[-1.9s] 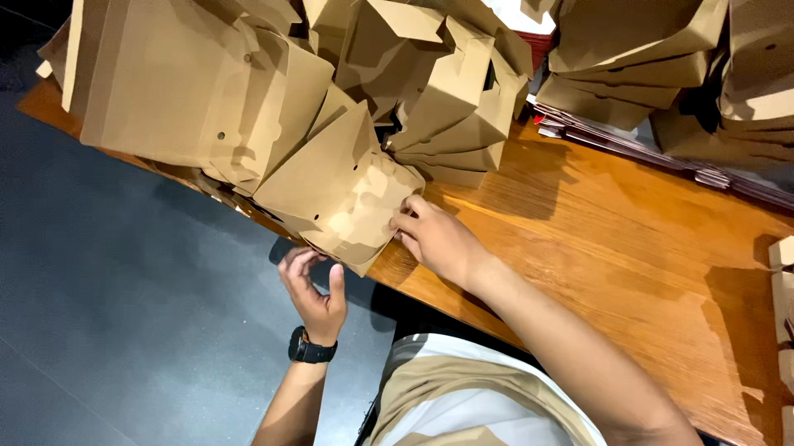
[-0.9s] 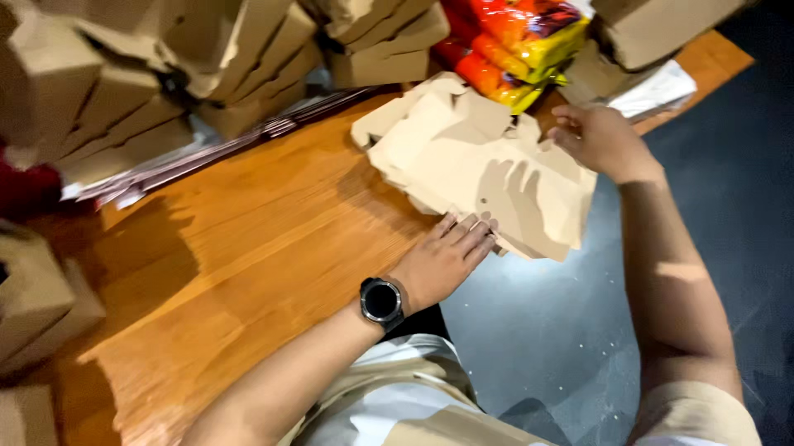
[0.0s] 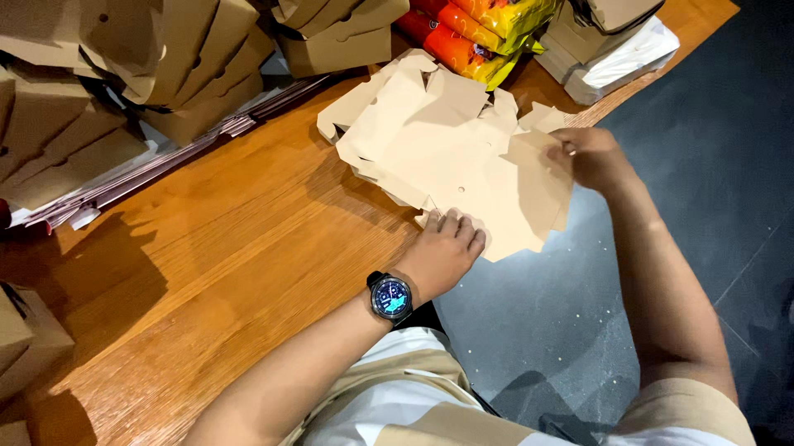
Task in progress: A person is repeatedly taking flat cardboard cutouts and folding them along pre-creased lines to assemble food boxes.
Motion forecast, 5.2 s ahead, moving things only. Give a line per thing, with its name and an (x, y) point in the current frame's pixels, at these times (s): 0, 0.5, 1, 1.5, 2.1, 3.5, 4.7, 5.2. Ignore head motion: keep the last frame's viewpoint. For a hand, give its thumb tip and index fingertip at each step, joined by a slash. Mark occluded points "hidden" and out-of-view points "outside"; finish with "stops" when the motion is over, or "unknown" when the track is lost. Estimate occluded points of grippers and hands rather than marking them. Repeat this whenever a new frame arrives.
brown cardboard food box cutout: (459, 161) (472, 141) (440, 152) (400, 166) (402, 176) (280, 226) (224, 305) (253, 303)
left hand: (465, 247)/(478, 232) (464, 243)/(477, 227) (415, 300)/(394, 237) (280, 311)/(251, 275) (322, 193)/(251, 151) (215, 208)/(209, 197) (264, 269)/(243, 231) (151, 387)/(154, 350)
right hand: (551, 146)/(544, 142) (571, 124)/(589, 145) (514, 145)/(527, 160) (521, 195)/(565, 250) (516, 169)/(549, 208) (382, 244)/(376, 246) (319, 264)/(311, 256) (332, 246)/(316, 223)

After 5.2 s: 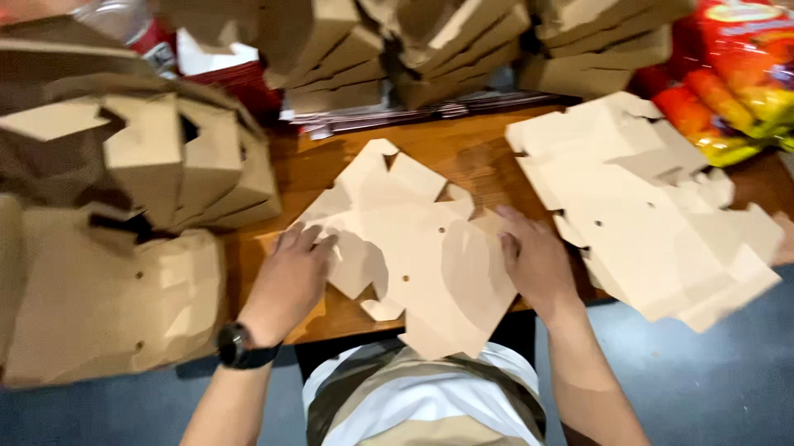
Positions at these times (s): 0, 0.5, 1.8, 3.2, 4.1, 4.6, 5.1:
brown cardboard food box cutout: (409, 248) (387, 233) (417, 203) (434, 197) (451, 181) (460, 170) (452, 168)
left hand: (324, 267)/(335, 243) (353, 306)/(329, 295) (449, 314)/(442, 281) (485, 265)/(462, 268) (483, 258)/(482, 258) (482, 255)/(481, 255) (487, 255)/(490, 257)
right hand: (504, 232)/(498, 207) (433, 316)/(409, 305) (479, 275)/(486, 249) (512, 301)/(517, 311) (499, 268)/(502, 265) (489, 263)/(493, 255) (494, 261)/(499, 278)

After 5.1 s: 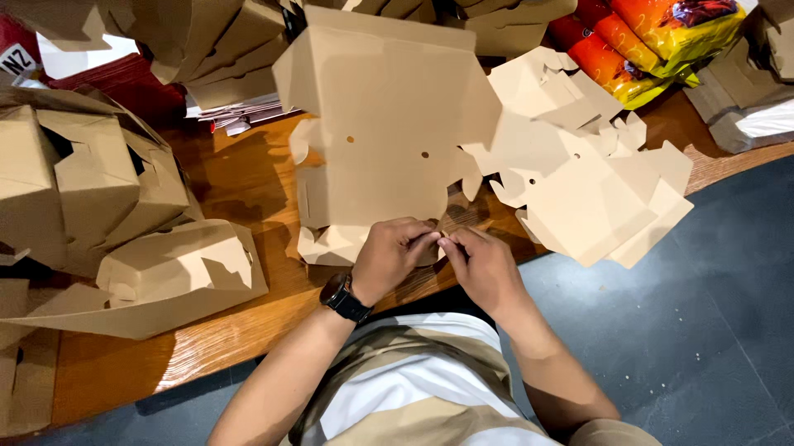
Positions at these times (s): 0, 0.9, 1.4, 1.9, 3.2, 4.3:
brown cardboard food box cutout: (387, 151) (399, 169) (362, 210) (359, 205) (349, 209) (347, 207)
left hand: (436, 236)/(439, 237) (419, 269)/(440, 245) (353, 298)/(365, 286) (389, 278)/(378, 288) (413, 247)/(418, 253) (416, 237)/(419, 243)
right hand: (444, 240)/(451, 255) (458, 218)/(468, 235) (467, 199)/(467, 199) (431, 295)/(456, 290) (444, 243)/(442, 244) (446, 239)/(442, 239)

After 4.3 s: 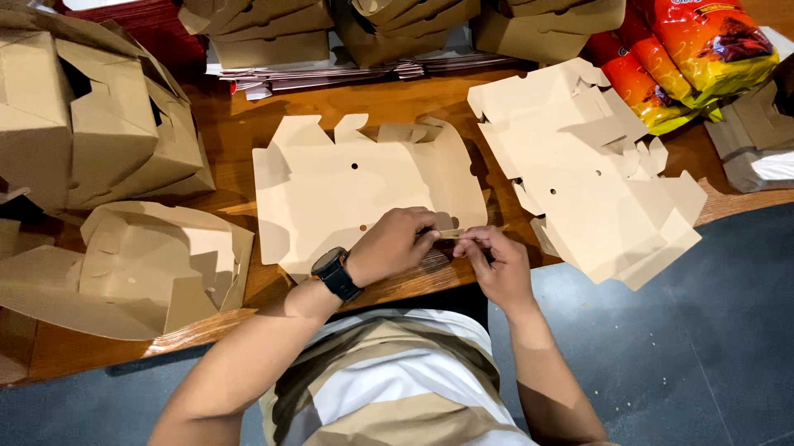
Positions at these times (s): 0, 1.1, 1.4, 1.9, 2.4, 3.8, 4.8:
brown cardboard food box cutout: (367, 193) (357, 188) (355, 188) (354, 186) (353, 187) (376, 155) (378, 172)
left hand: (434, 233)/(435, 240) (421, 209)/(431, 217) (419, 213)/(432, 217) (414, 213)/(429, 218) (420, 216)/(433, 218) (414, 221)/(420, 216) (439, 190)/(444, 190)
right hand: (464, 240)/(460, 239) (442, 227)/(436, 245) (433, 225)/(427, 243) (442, 233)/(437, 249) (436, 227)/(428, 243) (443, 216)/(439, 211) (415, 245)/(430, 248)

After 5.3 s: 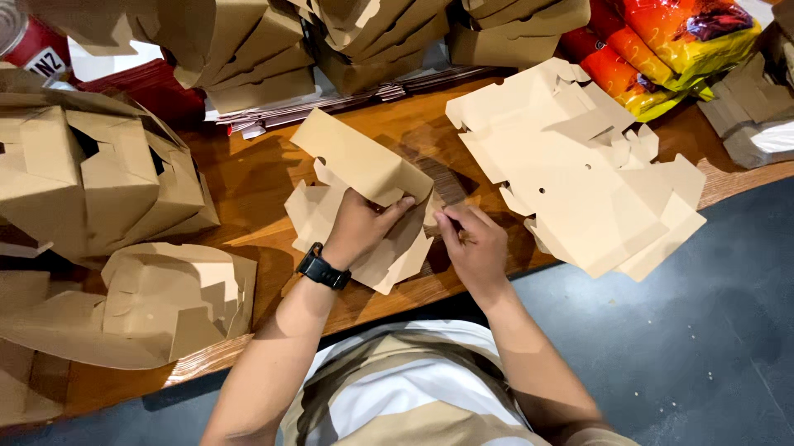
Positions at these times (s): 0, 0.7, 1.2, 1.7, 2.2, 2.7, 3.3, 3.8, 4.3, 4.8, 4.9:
brown cardboard food box cutout: (366, 202) (362, 218) (367, 221) (367, 220) (378, 211) (377, 225) (366, 225) (372, 212) (381, 181) (345, 175) (345, 175)
left hand: (410, 204)/(400, 180) (417, 210)/(395, 236) (421, 215)/(418, 216) (419, 216)/(426, 212) (397, 221)/(408, 219) (299, 206)/(305, 202) (282, 212)/(289, 203) (292, 245)/(292, 245) (343, 262)/(333, 260) (362, 255)/(351, 261) (363, 255)/(353, 261)
right hand: (437, 213)/(440, 217) (433, 209)/(430, 214) (433, 220)/(434, 219) (432, 216)/(435, 217) (442, 210)/(449, 210) (438, 191)/(441, 196) (432, 172)/(429, 165) (482, 246)/(482, 243) (410, 268)/(418, 263) (410, 218)/(421, 240) (414, 214)/(425, 233)

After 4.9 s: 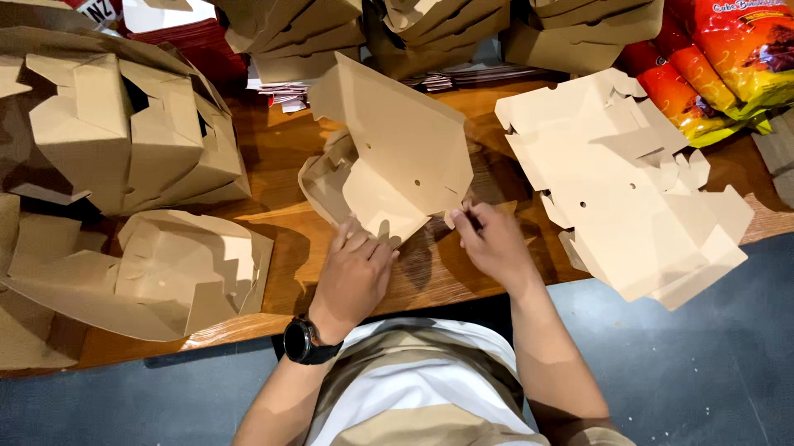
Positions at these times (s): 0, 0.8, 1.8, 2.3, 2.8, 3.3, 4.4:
brown cardboard food box cutout: (391, 167) (377, 162) (378, 158) (416, 148) (382, 154) (375, 165) (417, 176)
left hand: (400, 251)/(387, 256) (406, 242)/(403, 238) (413, 238)/(414, 232) (349, 148)/(364, 150) (314, 109)/(334, 119) (309, 117)/(321, 141) (370, 163)/(361, 150)
right hand: (455, 215)/(463, 237) (428, 214)/(426, 236) (415, 207)/(430, 230) (462, 123)/(478, 131) (428, 116)/(431, 137) (427, 133)/(408, 138) (470, 103)/(473, 137)

